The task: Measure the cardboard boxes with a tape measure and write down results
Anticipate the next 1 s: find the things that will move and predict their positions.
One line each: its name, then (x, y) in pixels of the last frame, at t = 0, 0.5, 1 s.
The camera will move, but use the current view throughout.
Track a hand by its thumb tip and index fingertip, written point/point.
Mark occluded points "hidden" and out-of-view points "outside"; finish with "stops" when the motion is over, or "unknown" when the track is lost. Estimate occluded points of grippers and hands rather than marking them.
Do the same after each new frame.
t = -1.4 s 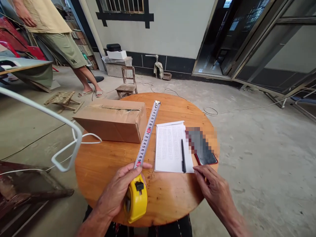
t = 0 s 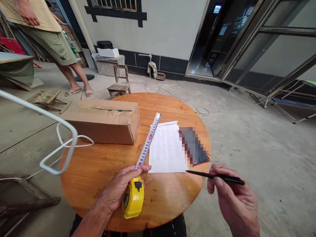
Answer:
black pen: (217, 177) (190, 192) (188, 187)
right hand: (220, 179)/(219, 172) (213, 183)/(195, 180) (191, 187)/(184, 184)

